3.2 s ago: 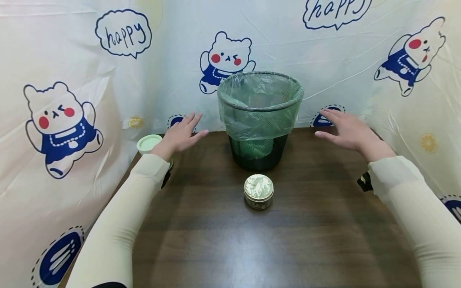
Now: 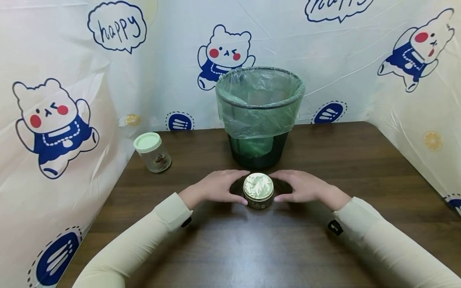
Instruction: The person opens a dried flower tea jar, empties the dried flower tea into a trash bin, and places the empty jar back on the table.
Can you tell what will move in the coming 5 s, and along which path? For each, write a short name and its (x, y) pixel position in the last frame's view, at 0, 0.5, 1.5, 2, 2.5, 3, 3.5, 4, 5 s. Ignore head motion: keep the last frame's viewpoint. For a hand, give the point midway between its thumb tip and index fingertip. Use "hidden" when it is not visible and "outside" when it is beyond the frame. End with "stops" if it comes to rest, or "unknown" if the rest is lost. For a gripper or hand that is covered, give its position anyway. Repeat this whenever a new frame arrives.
clear jar of dried flower tea: (258, 198) (258, 198) (258, 198) (260, 191) (260, 186) (260, 184) (259, 181) stops
gold metal lid: (258, 186) (258, 186) (258, 185) (260, 179) (260, 172) (260, 171) stops
left hand: (242, 187) (245, 192) (246, 192) (248, 185) (248, 179) (247, 177) (248, 175) (247, 173) (248, 177)
right hand: (265, 188) (263, 192) (259, 189) (260, 182) (260, 175) (260, 173) (257, 169) (255, 167) (252, 168)

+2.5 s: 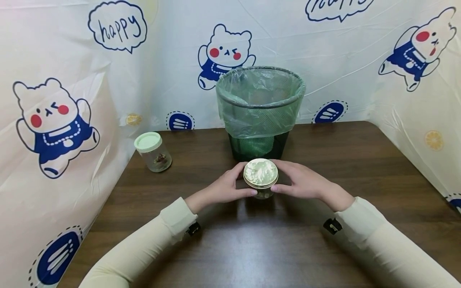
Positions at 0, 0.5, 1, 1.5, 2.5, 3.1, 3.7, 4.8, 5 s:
clear jar of dried flower tea: (261, 186) (260, 184) (259, 181) (259, 178) (257, 180) (259, 187) (257, 181) (257, 177) (257, 176)
gold metal lid: (261, 172) (260, 170) (260, 167) (260, 165) (259, 167) (261, 172) (258, 166) (259, 163) (259, 162)
right hand: (261, 175) (261, 173) (258, 169) (256, 166) (253, 168) (254, 173) (257, 166) (254, 165) (253, 164)

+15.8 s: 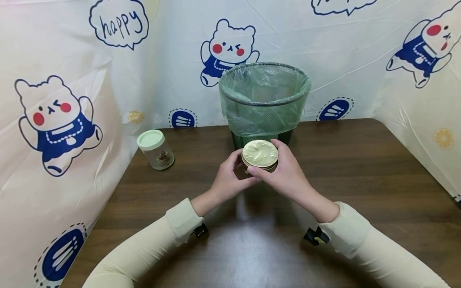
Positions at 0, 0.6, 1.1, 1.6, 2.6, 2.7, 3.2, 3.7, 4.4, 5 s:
clear jar of dried flower tea: (258, 169) (258, 171) (258, 172) (259, 174) (261, 180) (261, 180) (260, 175) (254, 166) (247, 160) (244, 158)
gold metal lid: (260, 154) (259, 156) (260, 157) (261, 160) (264, 163) (265, 163) (273, 154) (282, 149) (293, 148) (294, 155)
left hand: (249, 164) (249, 167) (248, 168) (248, 170) (251, 174) (251, 173) (248, 172) (244, 164) (236, 159) (233, 157)
right hand: (255, 154) (252, 156) (251, 157) (251, 159) (254, 164) (255, 163) (263, 153) (274, 147) (286, 147) (287, 154)

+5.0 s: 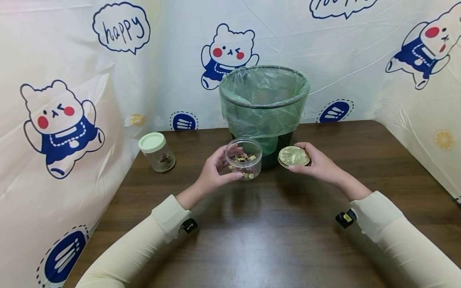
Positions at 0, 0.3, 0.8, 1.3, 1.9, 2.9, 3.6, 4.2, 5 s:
clear jar of dried flower tea: (243, 159) (242, 159) (242, 160) (242, 159) (241, 160) (238, 158) (231, 150) (220, 140) (208, 116)
gold metal lid: (294, 157) (292, 161) (289, 168) (287, 171) (285, 173) (286, 175) stops
left hand: (233, 159) (231, 159) (231, 159) (230, 159) (230, 160) (227, 158) (220, 151) (210, 141) (197, 116)
right hand: (287, 155) (286, 159) (282, 166) (280, 170) (279, 172) (281, 176) (293, 143) (308, 105) (302, 77)

